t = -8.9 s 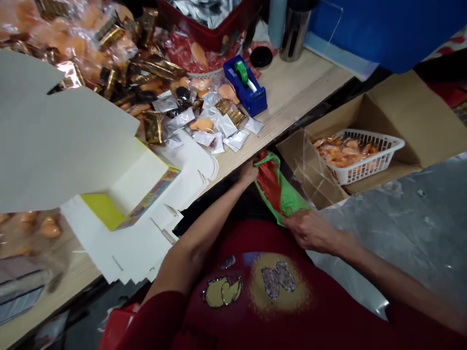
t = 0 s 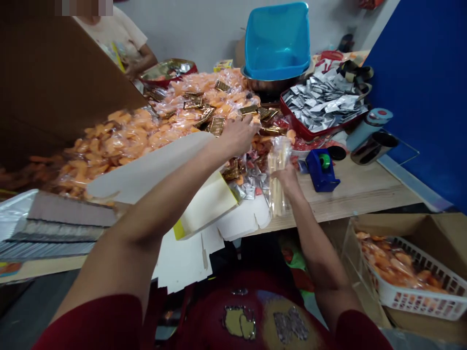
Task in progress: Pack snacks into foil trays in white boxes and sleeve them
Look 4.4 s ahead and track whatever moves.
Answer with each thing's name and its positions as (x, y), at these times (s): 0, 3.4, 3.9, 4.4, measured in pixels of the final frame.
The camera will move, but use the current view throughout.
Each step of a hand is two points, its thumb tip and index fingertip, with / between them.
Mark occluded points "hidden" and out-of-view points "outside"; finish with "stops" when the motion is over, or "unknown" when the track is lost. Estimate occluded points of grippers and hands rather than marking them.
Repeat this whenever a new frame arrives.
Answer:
white snack box with yellow printed lid: (206, 202) (206, 202) (198, 183) (182, 202)
handful of small dark packets: hidden hidden (246, 86) (240, 143)

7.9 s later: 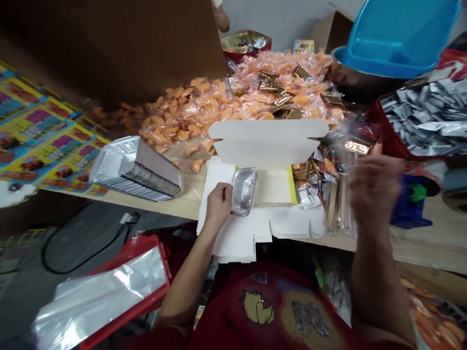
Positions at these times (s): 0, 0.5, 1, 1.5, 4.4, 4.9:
small foil tray: (244, 191) (227, 184) (250, 186) (258, 192) (264, 184) (256, 183)
single wrapped wooden stick: (353, 151) (255, 184) (272, 198) (283, 189) stops
left hand: (230, 188)/(232, 192) (213, 187)/(213, 180) (240, 181)/(242, 177) (260, 212)/(269, 208) (243, 197)/(246, 187) (255, 205)/(260, 200)
right hand: (356, 168)/(354, 160) (265, 187)/(261, 187) (285, 207)/(273, 202) (312, 172)/(304, 159) unknown

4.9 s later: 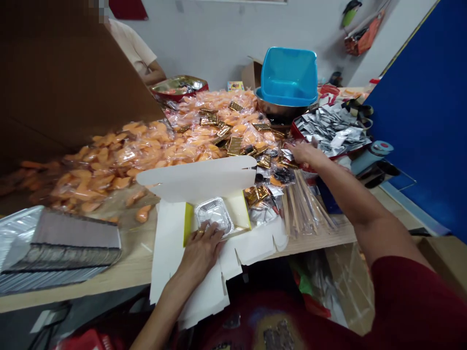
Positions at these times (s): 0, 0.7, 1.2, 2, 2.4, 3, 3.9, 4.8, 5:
small clear packet with dark filling: hidden hidden hidden (285, 165) (260, 173) (241, 195) (215, 216) hidden hidden
left hand: (218, 240)/(223, 232) (223, 237)/(224, 231) (216, 241)/(219, 237) (218, 235)/(221, 231) (224, 233)/(227, 232) (230, 239)/(225, 230) unknown
right hand: (295, 156)/(288, 148) (259, 165)/(261, 170) (269, 175)/(266, 173) (282, 156)/(278, 161) (264, 173)/(265, 169) (234, 201)/(233, 199) (253, 206)/(249, 203) (258, 202)/(251, 200) (262, 198)/(256, 196)

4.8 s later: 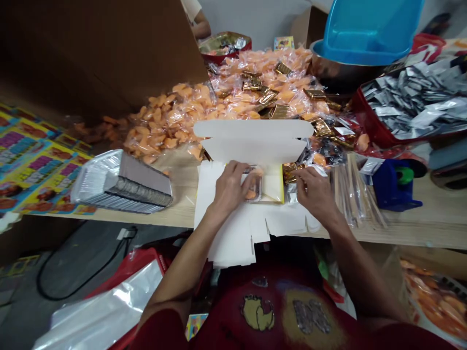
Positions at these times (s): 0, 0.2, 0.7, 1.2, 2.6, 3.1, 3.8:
wrapped orange snack: (250, 189) (253, 185) (247, 178) (241, 183) (241, 183) (241, 183) hidden
wrapped orange snack: (319, 159) (319, 159) (319, 157) hidden (284, 167) hidden hidden
gold foil packet: (291, 172) (291, 172) (291, 172) (291, 172) (268, 183) (267, 185) hidden
left hand: (252, 176)/(251, 170) (251, 174)/(258, 168) (254, 194)/(255, 187) (247, 205)/(252, 194) (254, 206)/(249, 196) (213, 168)/(202, 153) (231, 218)/(231, 184)
right hand: (300, 177)/(291, 174) (305, 174)/(296, 171) (324, 167)/(323, 160) unknown

